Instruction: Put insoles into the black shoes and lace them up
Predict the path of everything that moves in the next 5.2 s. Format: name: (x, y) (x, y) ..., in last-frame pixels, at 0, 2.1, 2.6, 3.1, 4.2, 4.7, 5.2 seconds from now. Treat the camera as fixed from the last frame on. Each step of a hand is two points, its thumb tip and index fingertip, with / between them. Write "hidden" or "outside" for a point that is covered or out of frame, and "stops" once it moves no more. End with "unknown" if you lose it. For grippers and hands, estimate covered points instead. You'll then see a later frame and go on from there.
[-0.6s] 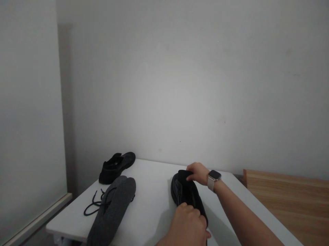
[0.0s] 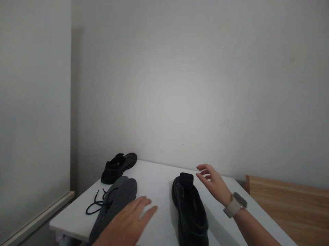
black shoe: (190, 210) (190, 210) (190, 210) hidden (188, 193) (194, 215) (194, 219)
gray insole: (115, 205) hidden hidden (211, 197) (197, 199) hidden hidden

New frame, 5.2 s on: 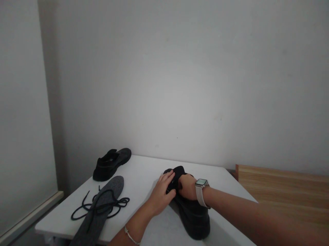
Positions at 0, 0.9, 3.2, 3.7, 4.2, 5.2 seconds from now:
black shoe: (189, 208) (186, 211) (187, 212) (186, 214) stops
black shoelace: (105, 202) (105, 202) (105, 202) (105, 202) (111, 202) (114, 193)
left hand: (174, 191)/(177, 173) (171, 189)/(179, 171) (173, 188)/(181, 177) (127, 190)/(129, 188) (96, 207)/(93, 210) (103, 184)/(101, 186)
right hand: (180, 190)/(180, 190) (190, 208)/(188, 205) unknown

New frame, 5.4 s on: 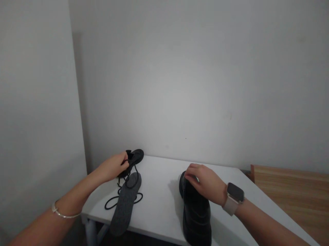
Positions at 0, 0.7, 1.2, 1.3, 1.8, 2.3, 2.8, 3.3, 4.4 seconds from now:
black shoelace: (130, 178) (198, 156) (189, 163) (190, 161) (181, 162) (192, 165) (194, 169) (188, 179) (211, 197)
left hand: (128, 163)/(126, 165) (179, 163)/(178, 165) (187, 159)/(185, 161) (187, 159)/(185, 160) (139, 145)/(135, 145) (128, 157)/(122, 155) (134, 149)/(135, 146) (143, 148)/(144, 145) (181, 179)/(179, 180)
right hand: (187, 176)/(185, 181) (183, 151)/(177, 156) (184, 151)/(180, 161) (182, 154)/(180, 162) (230, 143)/(231, 148) (250, 173)/(252, 173) (250, 170)/(245, 161) (233, 160)/(229, 163) (202, 181)/(203, 183)

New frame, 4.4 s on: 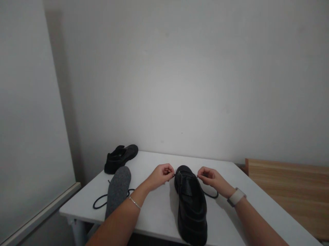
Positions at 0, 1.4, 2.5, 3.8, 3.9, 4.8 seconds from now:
black shoe: (191, 204) (191, 204) (189, 199) (190, 195) stops
black shoelace: (208, 194) (203, 193) (188, 169) (189, 164) (189, 163) (204, 144)
left hand: (176, 174)/(174, 175) (177, 175)/(178, 175) (186, 174)/(187, 172) (182, 171)/(180, 170) (183, 171)/(180, 171) (199, 165)/(195, 168)
right hand: (197, 176)/(199, 178) (196, 176)/(197, 179) (192, 173)/(189, 178) (193, 156)/(192, 155) (194, 155)/(192, 155) (220, 113)/(221, 113)

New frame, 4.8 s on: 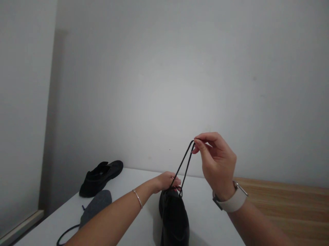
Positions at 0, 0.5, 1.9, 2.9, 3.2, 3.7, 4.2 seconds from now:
black shoelace: (184, 166) (183, 163) (187, 167) (182, 193) stops
left hand: (184, 185)/(180, 187) (185, 212)/(184, 198) (195, 151)/(191, 150) (124, 168)/(125, 170) (146, 186)/(145, 189) (161, 195)/(163, 197) (164, 196)/(165, 197)
right hand: (197, 141)/(197, 140) (195, 132)/(196, 132) (195, 129)/(196, 128) (232, 178)/(235, 180) (194, 192)/(191, 194) (184, 193)/(185, 197) (184, 195)/(183, 197)

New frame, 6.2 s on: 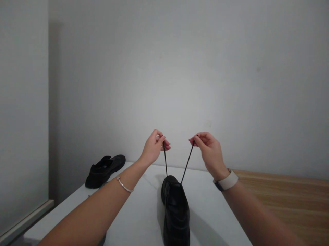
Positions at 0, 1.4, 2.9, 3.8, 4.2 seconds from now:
black shoelace: (185, 169) (192, 195) (186, 181) (168, 187) (185, 177)
left hand: (166, 136)/(163, 137) (171, 185)/(167, 194) (159, 160)/(167, 160) (174, 174)/(174, 174) (170, 215)/(169, 206)
right hand: (193, 136)/(195, 138) (186, 190)/(190, 194) (198, 177)/(187, 170) (167, 186)/(165, 182) (190, 164)/(188, 162)

